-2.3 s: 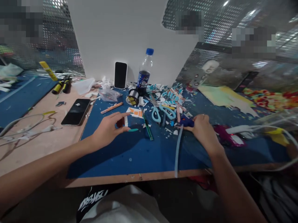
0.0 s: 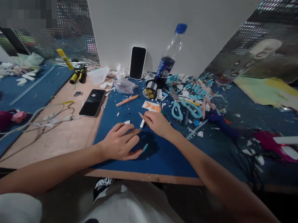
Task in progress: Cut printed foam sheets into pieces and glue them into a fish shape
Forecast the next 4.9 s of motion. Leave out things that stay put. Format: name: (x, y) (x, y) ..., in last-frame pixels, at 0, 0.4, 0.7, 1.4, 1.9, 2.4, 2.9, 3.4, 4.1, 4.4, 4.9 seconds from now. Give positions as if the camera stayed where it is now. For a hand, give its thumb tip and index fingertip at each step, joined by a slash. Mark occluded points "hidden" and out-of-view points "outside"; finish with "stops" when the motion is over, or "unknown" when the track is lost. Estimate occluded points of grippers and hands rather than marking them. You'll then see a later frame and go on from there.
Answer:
white foam fish head: (127, 123) (127, 123) (127, 123) (127, 123) (127, 124) (135, 125) (136, 122) stops
left hand: (141, 147)/(136, 142) (141, 143)/(136, 137) (139, 142)/(136, 136) (134, 135)/(129, 114) (130, 128)/(128, 116) (133, 129)/(131, 116) (138, 127)/(136, 109) (138, 128)/(138, 111) (137, 126)/(139, 114) (136, 129)/(137, 113) (132, 125)/(138, 108)
right hand: (141, 115)/(149, 122) (141, 117)/(147, 122) (149, 120)/(151, 116) (145, 131)/(145, 120) (145, 132)/(145, 120) (153, 115)/(149, 115) (149, 117)/(149, 124) (146, 123)/(152, 130) (148, 121)/(150, 120) stops

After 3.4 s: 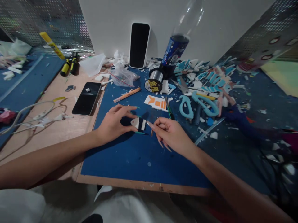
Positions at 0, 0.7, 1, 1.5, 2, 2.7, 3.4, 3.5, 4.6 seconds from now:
left hand: (139, 130)/(138, 110) (137, 127)/(140, 113) (136, 130)/(137, 111) (132, 126)/(138, 106) (131, 125)/(138, 108) (131, 125)/(138, 108) (130, 125)/(137, 109) (131, 125)/(137, 109) (133, 128)/(137, 107)
right hand: (148, 125)/(155, 132) (151, 121)/(153, 120) (150, 121)/(152, 120) (151, 121)/(152, 120) (151, 121)/(153, 120) (152, 122)/(154, 119) (153, 124)/(154, 118) (153, 124)/(155, 118) (137, 149)/(150, 121)

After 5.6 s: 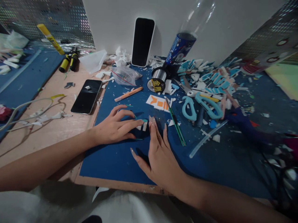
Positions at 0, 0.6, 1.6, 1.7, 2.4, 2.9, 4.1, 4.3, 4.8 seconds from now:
orange-printed white foam sheet: (158, 103) (158, 103) (158, 103) (158, 103) (158, 103) (158, 103) (138, 104) (136, 91) (151, 105)
green craft knife: (176, 125) (176, 125) (176, 125) (176, 125) (176, 125) (174, 115) (181, 103) (176, 99) (175, 104)
left hand: (137, 136)/(142, 123) (137, 136)/(142, 124) (132, 133)/(137, 109) (132, 133)/(137, 109) (133, 132)/(138, 110) (136, 116)/(135, 102) (135, 106)/(136, 93) (133, 97)/(131, 85) (147, 108)/(150, 95)
right hand: (135, 152)/(151, 123) (135, 151)/(152, 122) (147, 136)/(156, 108) (147, 136)/(155, 108) (148, 135)/(154, 109) (170, 116)/(175, 113) (177, 106)/(170, 102) (177, 102)/(166, 90) (185, 108)/(171, 98)

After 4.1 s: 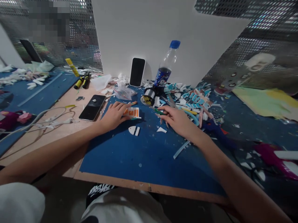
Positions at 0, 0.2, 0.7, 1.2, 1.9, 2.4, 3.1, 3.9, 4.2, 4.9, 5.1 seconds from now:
orange-printed white foam sheet: (133, 113) (131, 103) (143, 115) (143, 116) (141, 113) (141, 116) stops
green craft knife: (161, 111) (158, 109) (160, 113) (157, 115) (154, 116) stops
left hand: (130, 115)/(131, 105) (129, 108)/(128, 99) (140, 117)/(143, 107) (137, 125)/(147, 121) (137, 118)/(145, 101) (136, 119)/(145, 104) (136, 118)/(144, 106) (136, 117)/(144, 109) stops
right hand: (160, 114)/(155, 111) (160, 111)/(152, 103) (168, 117)/(157, 109) (170, 121)/(156, 114) (169, 121)/(153, 116) (167, 121)/(153, 115) (165, 123)/(152, 116) (165, 123)/(152, 117) (165, 123)/(152, 116) (168, 126)/(151, 117) (168, 126)/(151, 118)

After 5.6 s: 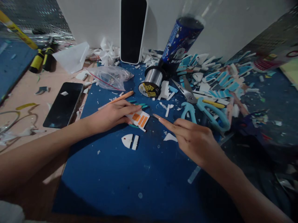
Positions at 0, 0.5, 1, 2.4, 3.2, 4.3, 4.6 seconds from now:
green craft knife: (160, 120) (157, 120) (157, 119) (164, 124) (165, 123) (158, 125) (158, 124)
right hand: (180, 128)/(158, 117) (174, 127)/(155, 116) (174, 128)/(154, 117) (189, 134)/(162, 119) (184, 128)/(162, 121) (179, 129)/(156, 122) (179, 129)/(156, 122)

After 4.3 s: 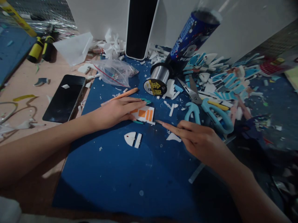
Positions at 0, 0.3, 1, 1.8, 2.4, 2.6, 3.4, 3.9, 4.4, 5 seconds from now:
green craft knife: (162, 124) (162, 123) (161, 123) (163, 124) (163, 124) (163, 124) (160, 123) (165, 124) (183, 113) (181, 122)
left hand: (134, 116)/(149, 104) (134, 115)/(148, 104) (136, 115)/(148, 104) (136, 114)/(147, 104) (137, 115)/(148, 104) (137, 114)/(148, 104) (136, 114)/(148, 104) (136, 115)/(148, 105) (143, 124)/(145, 88) (135, 120)/(150, 104)
right hand: (183, 129)/(161, 121) (183, 129)/(160, 121) (185, 130)/(159, 121) (188, 130)/(161, 121) (185, 130)/(159, 122) (185, 129)/(160, 122) (183, 131)/(158, 121) (192, 131)/(162, 121) (188, 125)/(180, 103) (179, 127)/(173, 110)

